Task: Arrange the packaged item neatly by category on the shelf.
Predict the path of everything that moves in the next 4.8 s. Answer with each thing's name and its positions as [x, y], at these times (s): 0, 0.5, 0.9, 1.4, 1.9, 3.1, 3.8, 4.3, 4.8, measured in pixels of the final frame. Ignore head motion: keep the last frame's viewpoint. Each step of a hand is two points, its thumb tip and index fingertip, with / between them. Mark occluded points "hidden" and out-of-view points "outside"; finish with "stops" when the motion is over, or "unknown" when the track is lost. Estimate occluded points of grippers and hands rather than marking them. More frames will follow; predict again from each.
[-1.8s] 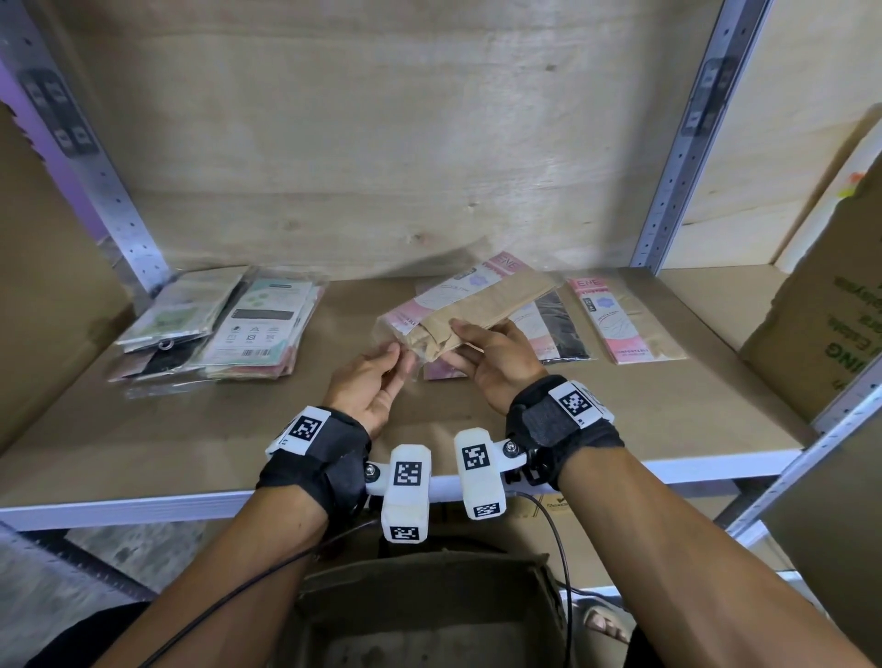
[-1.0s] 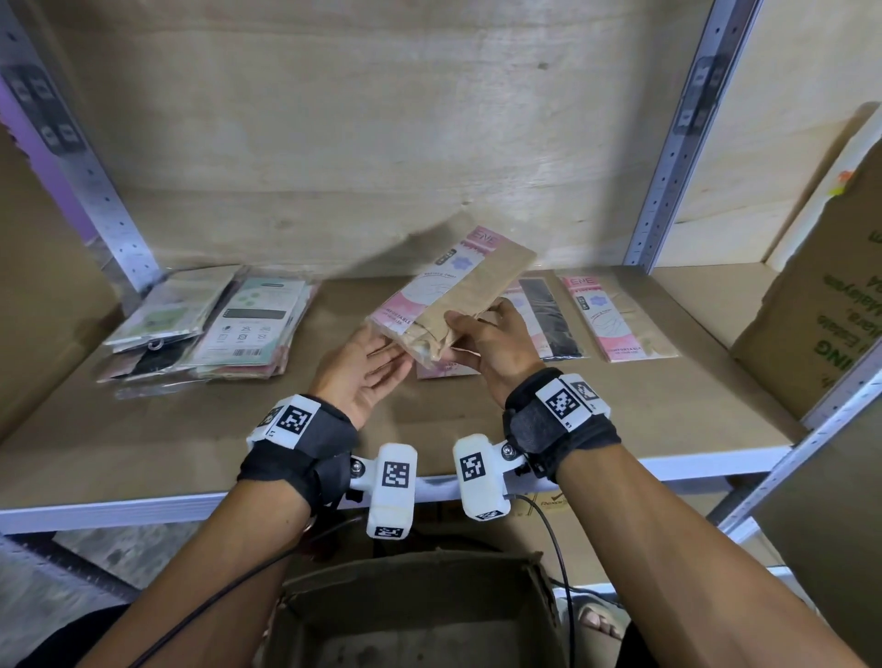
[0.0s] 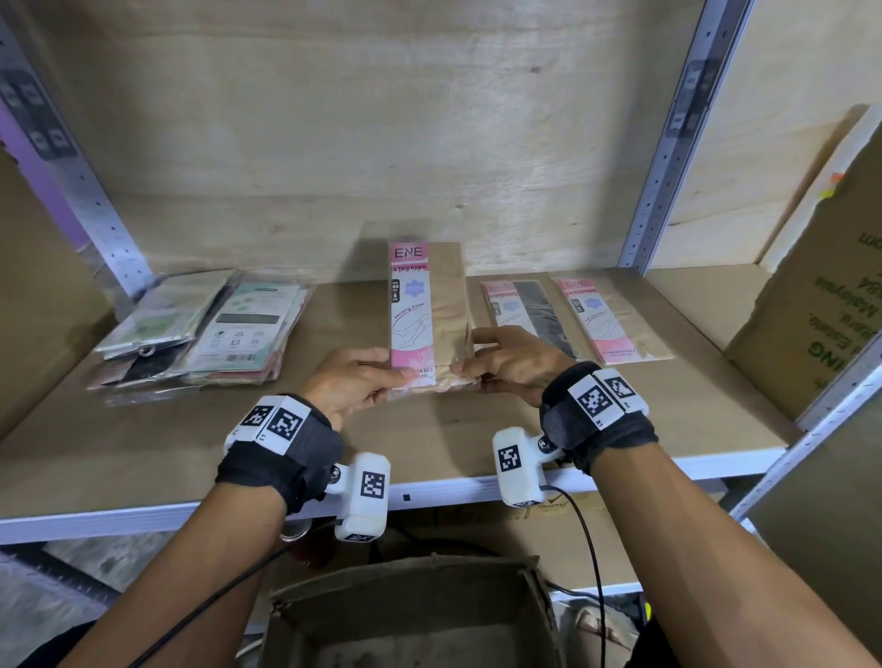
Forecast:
pink-label beige stocking packet: [429, 314] [428, 303] [547, 273] [607, 305] [610, 313] stops
blue-label fishnet stocking packet: [245, 326] [245, 326] [245, 326] [245, 326] [245, 326] [245, 326] [307, 307] [383, 360] [397, 384]
left hand: [414, 378]/[410, 358] [413, 351]/[409, 335] [539, 323]/[531, 310] [611, 339]/[587, 328] [611, 347]/[585, 325] [191, 299]/[193, 308] [256, 263]/[271, 284] [351, 331]/[354, 323] [293, 316]/[295, 341]
right hand: [456, 375]/[452, 356] [454, 341]/[472, 316] [582, 309]/[590, 297] [655, 340]/[649, 326] [660, 342]/[655, 329] [258, 325]/[283, 338] [344, 334]/[341, 315] [407, 334]/[414, 340] [427, 361]/[424, 358]

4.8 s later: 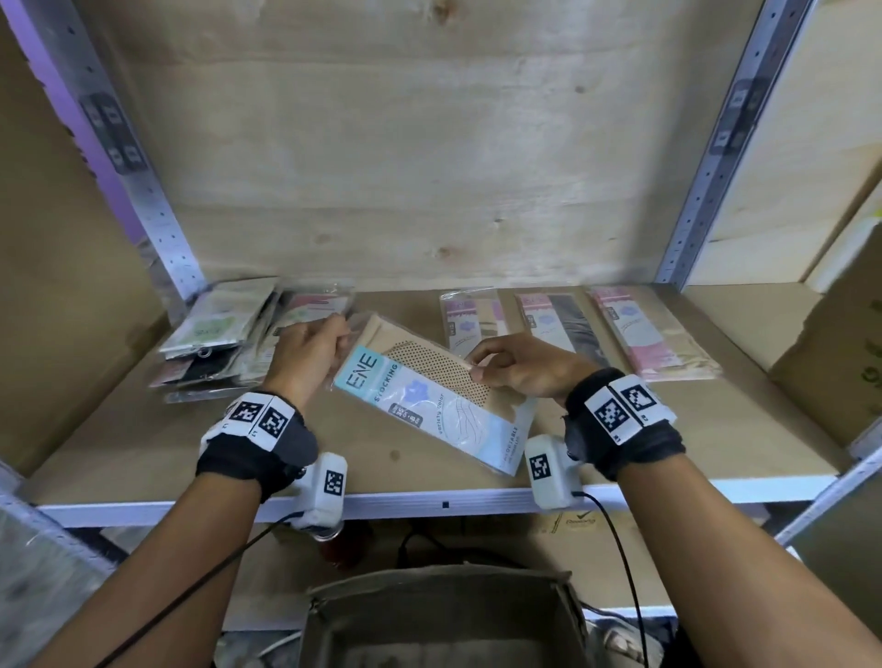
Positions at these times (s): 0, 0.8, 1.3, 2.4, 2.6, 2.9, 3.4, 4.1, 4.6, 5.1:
blue-label fishnet stocking packet: [436, 393] [441, 390] [437, 377] [460, 316] [478, 331] [479, 337] [480, 338] [469, 315] stops
pink-label beige stocking packet: [303, 314] [303, 314] [303, 314] [303, 314] [303, 314] [303, 314] [303, 314] [303, 314] [317, 347] [342, 331]
left hand: [343, 325]/[344, 349] [352, 299]/[345, 348] [317, 280]/[356, 316] [439, 341]/[432, 335] [455, 363]/[454, 352] [462, 371]/[454, 359] [460, 363]/[449, 353] [255, 309]/[260, 318] [274, 312]/[274, 325] [347, 327]/[351, 328]
right hand: [468, 372]/[464, 369] [477, 371]/[471, 364] [476, 364]/[474, 359] [487, 346]/[499, 340] [501, 357]/[519, 354] [502, 368]/[523, 353] [502, 371]/[522, 355] [305, 344]/[331, 356] [342, 356]/[355, 339] [389, 380]/[385, 338]

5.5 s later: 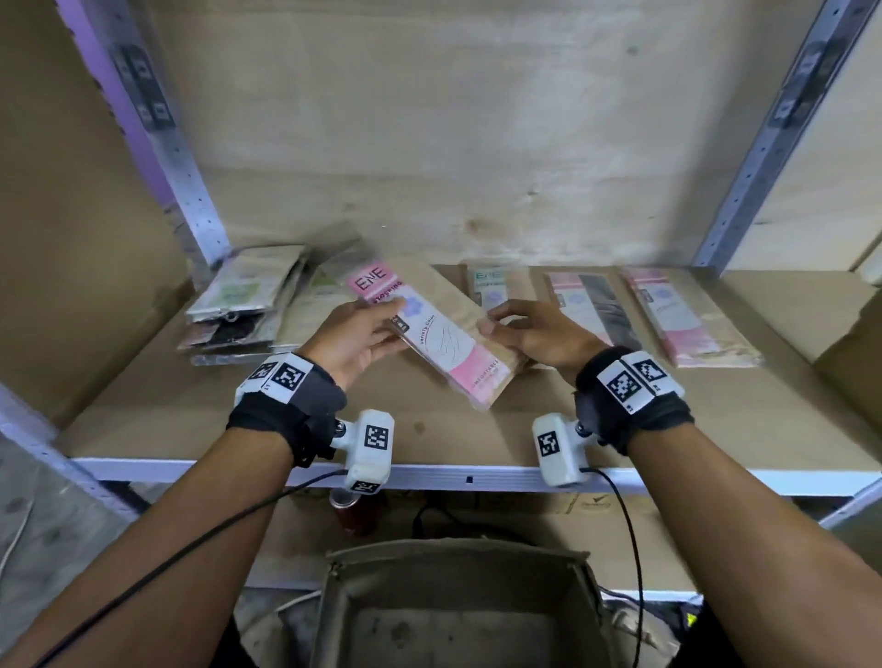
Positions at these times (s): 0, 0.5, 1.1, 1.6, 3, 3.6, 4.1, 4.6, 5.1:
pink-label beige stocking packet: [434, 328] [468, 330] [463, 333] [466, 330] [469, 310] [578, 268] [689, 298] [694, 310] [690, 313]
left hand: [403, 302]/[407, 300] [379, 303]/[387, 308] [361, 277]/[383, 288] [364, 276]/[388, 301] [458, 348]/[448, 333] [571, 305]/[556, 289] [684, 327]/[663, 314] [690, 335]/[667, 325] [647, 289]/[639, 294]
right hand: [478, 325]/[482, 327] [524, 302]/[542, 302] [534, 295]/[535, 313] [532, 293]/[530, 314] [506, 344]/[513, 318] [622, 298]/[636, 292] [746, 330]/[753, 312] [743, 346]/[750, 331] [744, 306]/[738, 298]

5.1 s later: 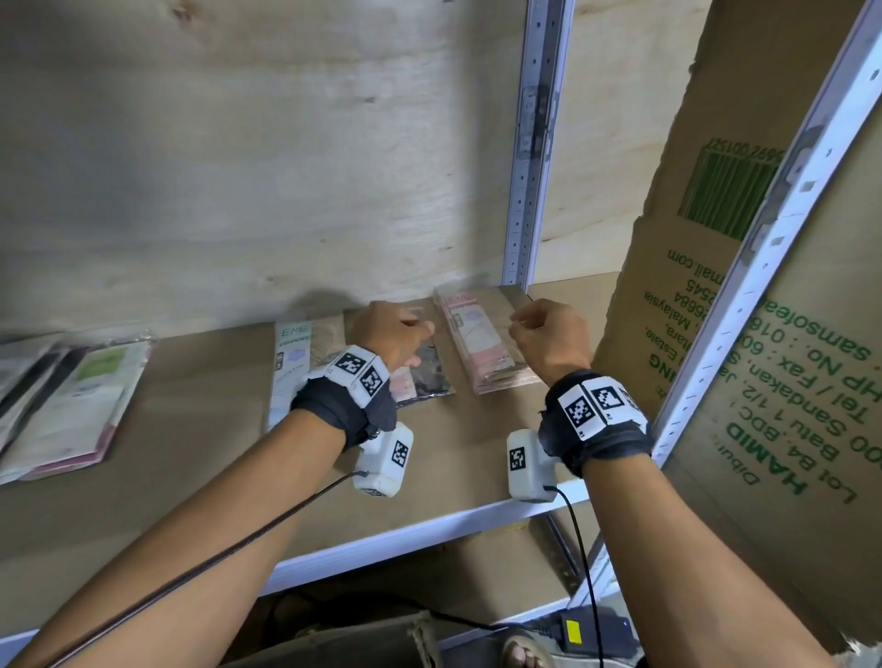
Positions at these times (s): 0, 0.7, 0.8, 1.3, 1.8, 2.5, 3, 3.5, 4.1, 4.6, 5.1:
green and pink foot sock packet: [77, 404] [77, 404] [77, 404] [77, 404] [121, 403] [140, 432] [145, 475] [149, 444] [147, 414] [165, 412] [142, 417]
left hand: [429, 324]/[426, 330] [28, 384]/[36, 398] outside outside [15, 405]/[29, 415] [74, 404]/[92, 388] [30, 387]/[54, 386] [67, 403]/[102, 411] [100, 389]/[132, 440] [171, 433]/[173, 432] [145, 452]/[146, 431]
right hand: [515, 326]/[511, 318] [195, 389]/[205, 388] [144, 401]/[157, 401] [94, 449]/[136, 426] [150, 406]/[150, 406] [186, 397]/[196, 383] [197, 463]/[200, 459] [203, 437]/[220, 435] [193, 429]/[209, 420] [216, 420]/[240, 413] [205, 429]/[238, 412]

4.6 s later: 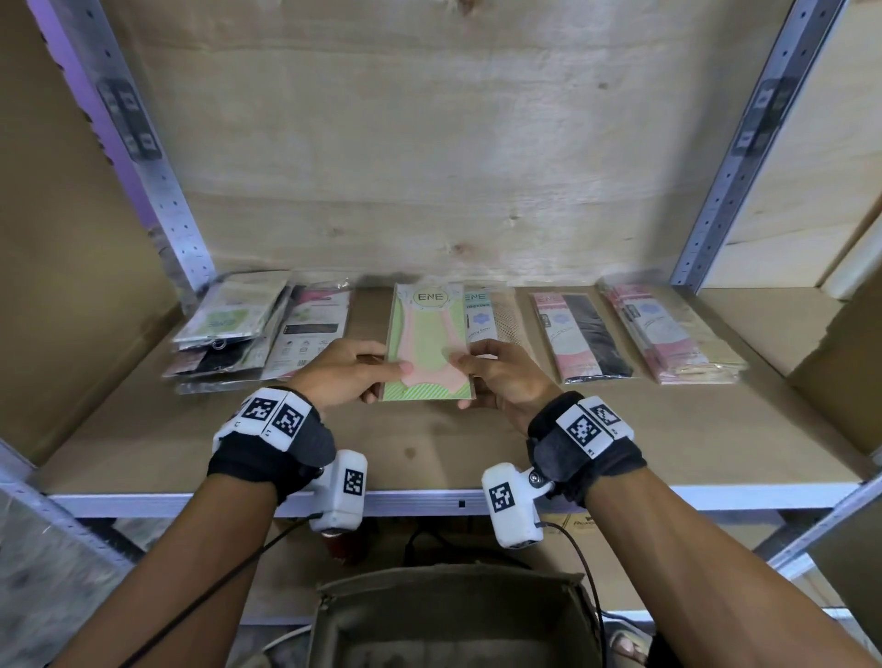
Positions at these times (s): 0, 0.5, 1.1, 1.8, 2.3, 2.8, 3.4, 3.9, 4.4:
green and pink foot sock packet: [429, 342] [402, 343] [394, 340] [380, 374] stops
pink-label beige stocking packet: [309, 331] [309, 331] [309, 331] [309, 331] [309, 331] [326, 305] [368, 326] [409, 341] [419, 354]
left hand: [408, 362]/[398, 363] [372, 376]/[366, 359] [380, 365]/[371, 361] [320, 325]/[321, 323] [246, 317]/[251, 312] [294, 277]/[304, 297] [335, 316]/[345, 312] [353, 298]/[362, 300] [321, 305]/[321, 307]
right hand: [447, 358]/[456, 357] [421, 366]/[441, 358] [416, 363]/[433, 348] [395, 337]/[400, 334] [307, 355]/[326, 348] [361, 322]/[356, 313] [411, 347]/[416, 327] [467, 345]/[467, 348] [485, 337]/[486, 344]

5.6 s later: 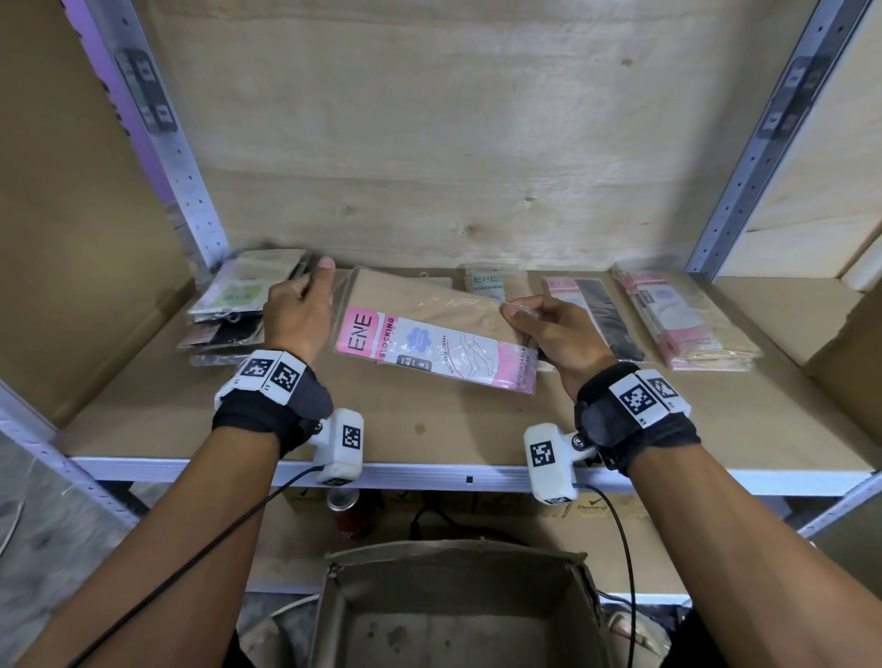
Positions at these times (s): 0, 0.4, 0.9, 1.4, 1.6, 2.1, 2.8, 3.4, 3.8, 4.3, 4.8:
pink-label beige stocking packet: [436, 331] [441, 326] [434, 325] [441, 323] [450, 316] [518, 290] [682, 298] [678, 310] [660, 304] stops
left hand: [326, 254]/[336, 305] [341, 258]/[359, 266] [353, 274]/[375, 275] [340, 261]/[374, 267] [303, 271]/[361, 289] [534, 323]/[518, 306] [684, 334]/[680, 319] [683, 326]/[664, 316] [509, 275]/[506, 273] [251, 274]/[252, 285] [168, 269]/[173, 286]
right hand: [505, 309]/[506, 312] [511, 307]/[512, 310] [503, 309]/[503, 313] [508, 309]/[510, 310] [525, 310]/[526, 313] [578, 309]/[592, 303] [750, 320]/[753, 308] [740, 331]/[746, 323] [706, 273]/[701, 268] [404, 307]/[402, 308] [237, 295]/[279, 285]

